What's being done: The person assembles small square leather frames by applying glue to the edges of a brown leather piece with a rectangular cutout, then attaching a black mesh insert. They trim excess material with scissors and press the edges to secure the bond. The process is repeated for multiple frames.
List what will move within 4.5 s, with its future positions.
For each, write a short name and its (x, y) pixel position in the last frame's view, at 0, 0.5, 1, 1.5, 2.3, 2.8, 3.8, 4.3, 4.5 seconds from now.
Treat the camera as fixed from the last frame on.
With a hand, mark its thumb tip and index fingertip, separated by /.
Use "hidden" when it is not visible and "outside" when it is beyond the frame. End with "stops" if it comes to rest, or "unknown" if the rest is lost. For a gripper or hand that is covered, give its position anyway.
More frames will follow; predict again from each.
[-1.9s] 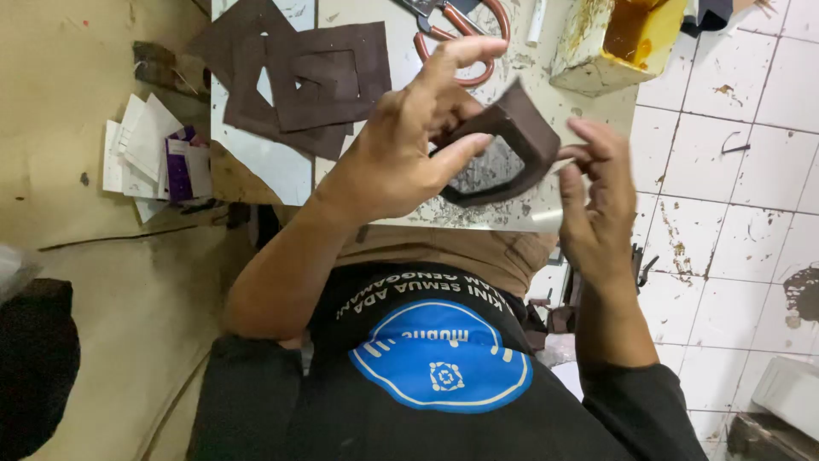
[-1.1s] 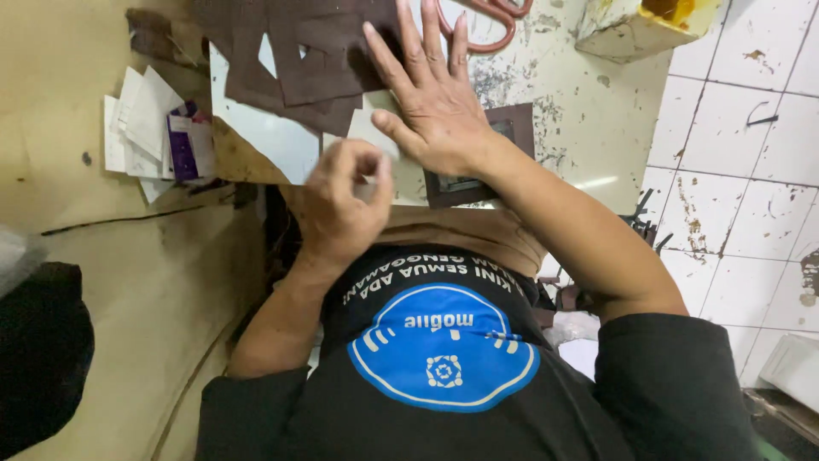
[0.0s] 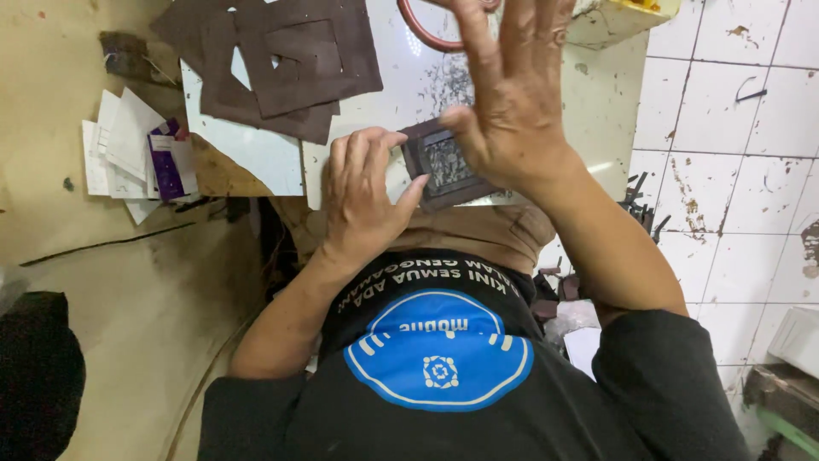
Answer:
brown leather frame with black insert: (457, 160) (457, 160) (457, 160) (480, 130) (482, 91) (482, 89) (486, 103) (484, 104) (483, 109)
scissors with red-orange handles: (433, 6) outside outside (521, 171) (499, 228) (495, 219) stops
left hand: (423, 177)/(403, 142) (427, 173)/(400, 118) (434, 162)/(410, 133) (451, 133)/(441, 108) (430, 114)/(427, 76) (435, 112)/(430, 79) (447, 120)/(445, 85) (450, 119)/(450, 86) (449, 125)/(448, 93)
right hand: (443, 114)/outside outside (460, 1)/outside (487, 218)/(493, 164) (531, 231)/(465, 225) (522, 229)/(456, 223) (510, 236)/(451, 219) stops

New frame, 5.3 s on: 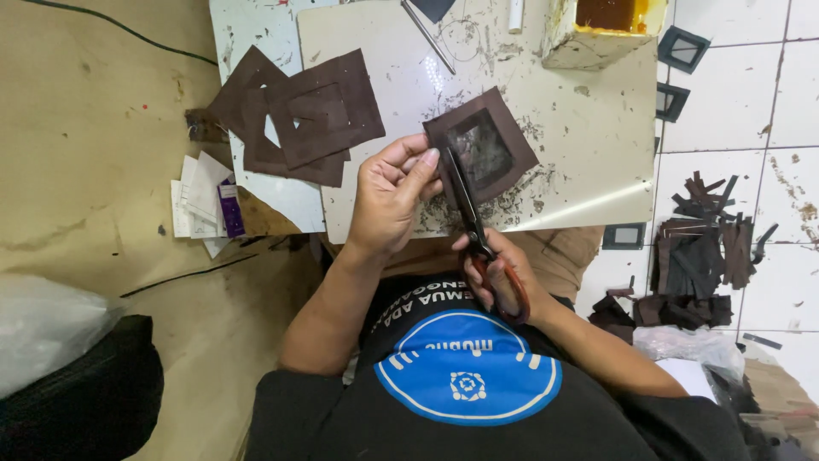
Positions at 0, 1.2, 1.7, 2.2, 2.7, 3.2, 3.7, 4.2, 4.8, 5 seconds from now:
brown leather frame with black insert: (481, 149) (471, 162) stops
scissors with red-orange handles: (480, 246) (467, 260) (480, 275) (443, 58) (348, 24) (362, 33) stops
thin dark trimmed strip: hidden hidden (374, 226) (333, 197) hidden hidden hidden (340, 192) stops
left hand: (433, 153)/(443, 137) (397, 176)/(404, 151) (346, 223)/(346, 219) (302, 207)/(311, 203) (388, 183)/(374, 174) (363, 169)/(357, 169) (412, 206)/(409, 181) (420, 229)/(421, 221) (423, 241)/(425, 226) (426, 239)/(437, 222)
right hand: (499, 261)/(454, 244) (465, 281)/(452, 266) (478, 298)/(463, 282) (448, 98)/(445, 14) (351, 56)/(341, 5) (335, 112)/(329, 44) (407, 88)/outside (409, 131)/(402, 60) (380, 109)/(381, 19) (354, 138)/(343, 66)

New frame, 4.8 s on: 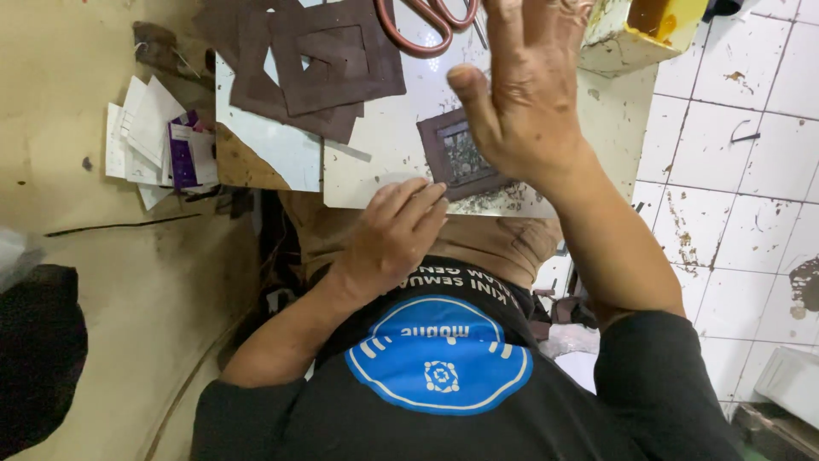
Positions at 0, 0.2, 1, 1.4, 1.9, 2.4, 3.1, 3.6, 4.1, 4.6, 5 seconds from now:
brown leather frame with black insert: (471, 150) (471, 150) (471, 150) (471, 150) (486, 159) (565, 193) (652, 242) (676, 242) hidden hidden hidden
scissors with red-orange handles: (416, 5) (416, 5) (416, 5) (416, 5) (416, 5) (416, 5) (416, 5) (416, 5) (416, 5) (416, 5) outside
left hand: (440, 216)/(446, 201) (447, 214)/(460, 198) (559, 185)/(554, 157) (525, 103)/(533, 107) (515, 146)/(511, 104) (595, 194)/(609, 165) (613, 205)/(623, 187) (604, 232)/(620, 213) (588, 264)/(598, 163) (396, 135)/(376, 152) (391, 55)/outside
right hand: (449, 63)/outside (390, 94)/(405, 9) (715, 74)/outside (693, 146)/(645, 39) (543, 185)/(551, 153) (615, 226)/(646, 173) (650, 250)/(661, 248) (749, 291)/(736, 221) (648, 182)/(607, 78) (449, 41)/outside (400, 3)/outside

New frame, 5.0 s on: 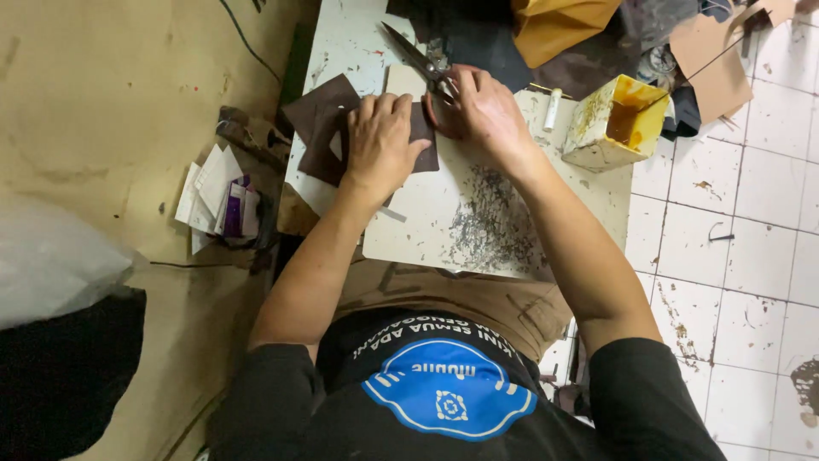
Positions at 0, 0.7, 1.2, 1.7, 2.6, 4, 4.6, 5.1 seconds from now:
scissors with red-orange handles: (438, 82) (541, 159) (548, 147) stops
brown leather frame with rectangular cutout: (394, 137) (439, 166) (469, 211) (463, 201) (463, 201) (463, 201) (466, 208) (499, 196)
brown leather frame with rectangular cutout: hidden (353, 146) (353, 146) (362, 150) (351, 180) stops
white glue applicator stick: (553, 109) (553, 109) (553, 109) (553, 109) hidden (644, 98) (645, 99) (667, 112)
left hand: (428, 143)/(407, 95) (465, 158)/(453, 143) (455, 182)/(442, 147) (444, 180)/(440, 161) (442, 182)/(433, 145) (528, 183)/(559, 159) (461, 185)/(451, 160) (490, 158)/(483, 159)
right hand: (441, 108)/(456, 77) (544, 189)/(555, 163) (530, 205)/(533, 188) (520, 210)/(521, 192) (559, 127)/(554, 102) (652, 95)/(646, 88) (656, 91)/(648, 102) (680, 96)/(673, 94)

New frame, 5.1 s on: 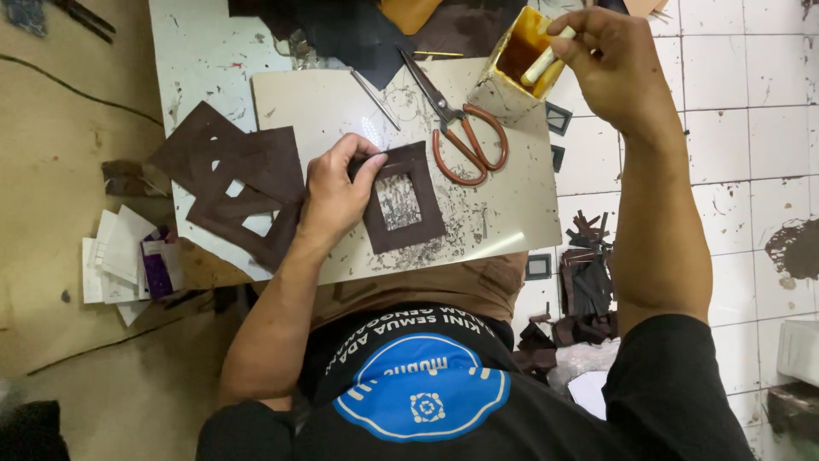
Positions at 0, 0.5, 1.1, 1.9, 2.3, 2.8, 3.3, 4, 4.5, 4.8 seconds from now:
brown leather frame with rectangular cutout: (398, 199) (384, 195) (377, 193) (377, 193) (377, 193) (388, 203) (389, 211) stops
white glue applicator stick: (546, 59) (493, 165) (365, 163) (368, 193) (372, 221) (451, 223) (380, 198) (359, 206) (367, 242) (454, 204)
left hand: (383, 156)/(377, 158) (350, 173)/(339, 140) (347, 171)/(329, 144) (343, 172)/(337, 159) (345, 174)/(337, 170) (384, 182)/(379, 178) (346, 191)/(344, 172) (348, 209)/(331, 201) stops
right hand: (554, 39)/(547, 38) (519, 149)/(521, 125) (370, 159)/(360, 143) (371, 188)/(365, 180) (375, 220)/(368, 212) (466, 219)/(463, 197) (386, 197)/(376, 186) (366, 197)/(356, 194) (379, 241)/(366, 237) (471, 202)/(474, 199)

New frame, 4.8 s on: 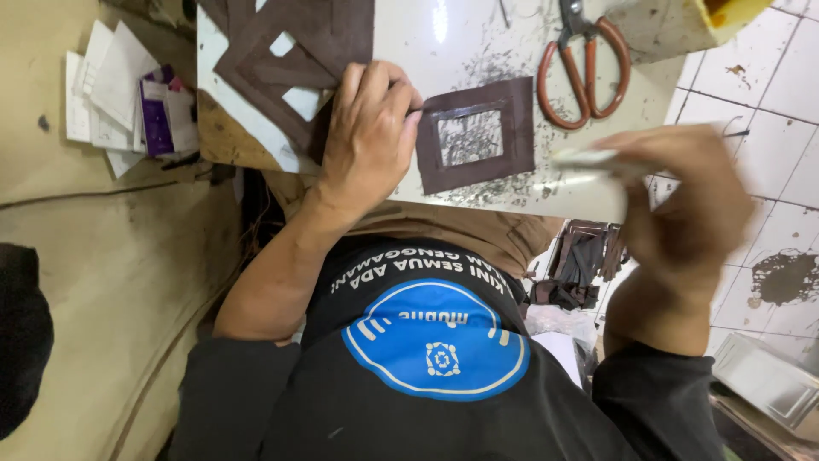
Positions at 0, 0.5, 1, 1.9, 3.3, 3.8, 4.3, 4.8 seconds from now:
brown leather frame with rectangular cutout: (475, 136) (521, 199) (480, 136) (467, 129) (474, 133) (455, 141) (446, 130) (446, 130)
white glue applicator stick: (595, 159) outside outside (461, 75) (592, 186) (553, 152) (442, 100) (431, 103)
left hand: (419, 113)/(415, 108) (535, 189)/(583, 174) (485, 68)/(502, 27) (433, 81)/(426, 46) (449, 95)/(445, 96) (529, 86)/(557, 57) (406, 102)/(397, 69) (404, 97)/(400, 80)
right hand: (616, 162)/(619, 159) outside outside (468, 70)/(466, 52) (617, 186)/(615, 171) (573, 151)/(577, 131) (462, 95)/(452, 84) (445, 95)/(437, 87)

